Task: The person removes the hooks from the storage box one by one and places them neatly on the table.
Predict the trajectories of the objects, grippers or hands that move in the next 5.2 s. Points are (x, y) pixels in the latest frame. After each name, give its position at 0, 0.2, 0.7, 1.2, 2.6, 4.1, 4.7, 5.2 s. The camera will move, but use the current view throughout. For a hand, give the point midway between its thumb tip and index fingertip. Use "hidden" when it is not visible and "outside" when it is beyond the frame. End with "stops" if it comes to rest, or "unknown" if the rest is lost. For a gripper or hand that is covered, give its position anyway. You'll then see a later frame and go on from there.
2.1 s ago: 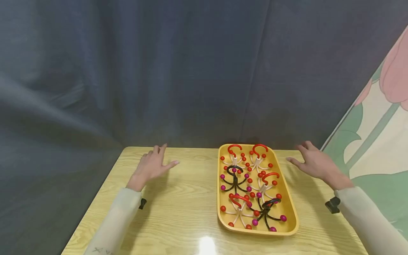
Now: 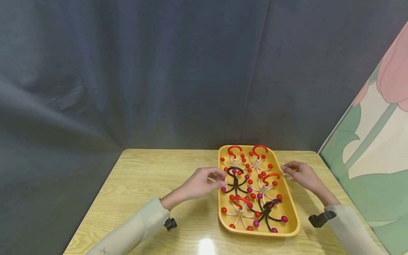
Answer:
white claw hook with red hanger and red beads: (240, 212) (240, 212) (240, 212) (240, 212) (241, 213) (242, 208) (239, 204) (234, 198)
left hand: (232, 181) (236, 183) (244, 192) (248, 199) (246, 201) (246, 191) (245, 187) (240, 180)

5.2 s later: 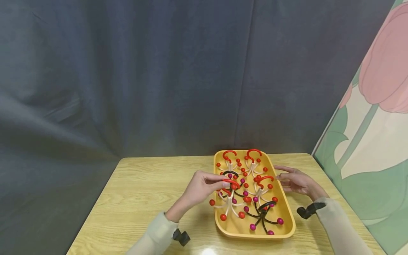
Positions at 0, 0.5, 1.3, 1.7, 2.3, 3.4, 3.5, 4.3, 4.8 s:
white claw hook with red hanger and red beads: (229, 200) (217, 189) (195, 175) (192, 172) (193, 169) stops
left hand: (234, 182) (220, 171) (198, 159) (196, 158) (195, 155) (197, 155) (198, 155) (212, 153) (234, 168)

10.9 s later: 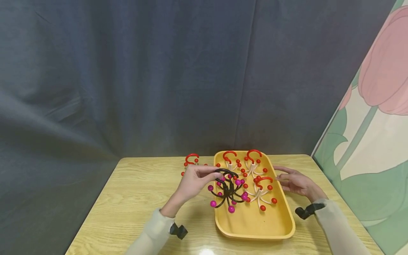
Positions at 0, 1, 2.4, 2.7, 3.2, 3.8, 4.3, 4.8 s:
black claw hook with magenta beads: (226, 190) (193, 176) (173, 168) stops
left hand: (226, 173) (191, 160) (169, 154) (168, 154) (171, 156) stops

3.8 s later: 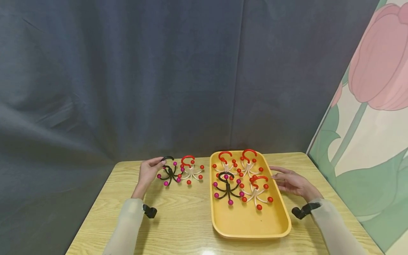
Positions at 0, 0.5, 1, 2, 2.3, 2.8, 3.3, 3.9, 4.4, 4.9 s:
left hand: (169, 159) (169, 159) (170, 158) (198, 157) (213, 162) (225, 166) (227, 172) (228, 175) stops

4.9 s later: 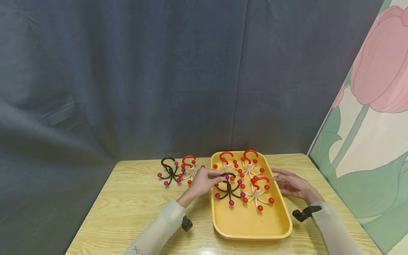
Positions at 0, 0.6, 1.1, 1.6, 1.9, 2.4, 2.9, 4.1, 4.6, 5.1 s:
black claw hook with magenta beads: (229, 187) (229, 187) (229, 186) (227, 180) (220, 178) (204, 180) (195, 183) (193, 186) stops
left hand: (230, 177) (230, 177) (231, 176) (227, 168) (219, 166) (203, 167) (193, 171) (190, 174) (191, 174) (196, 171)

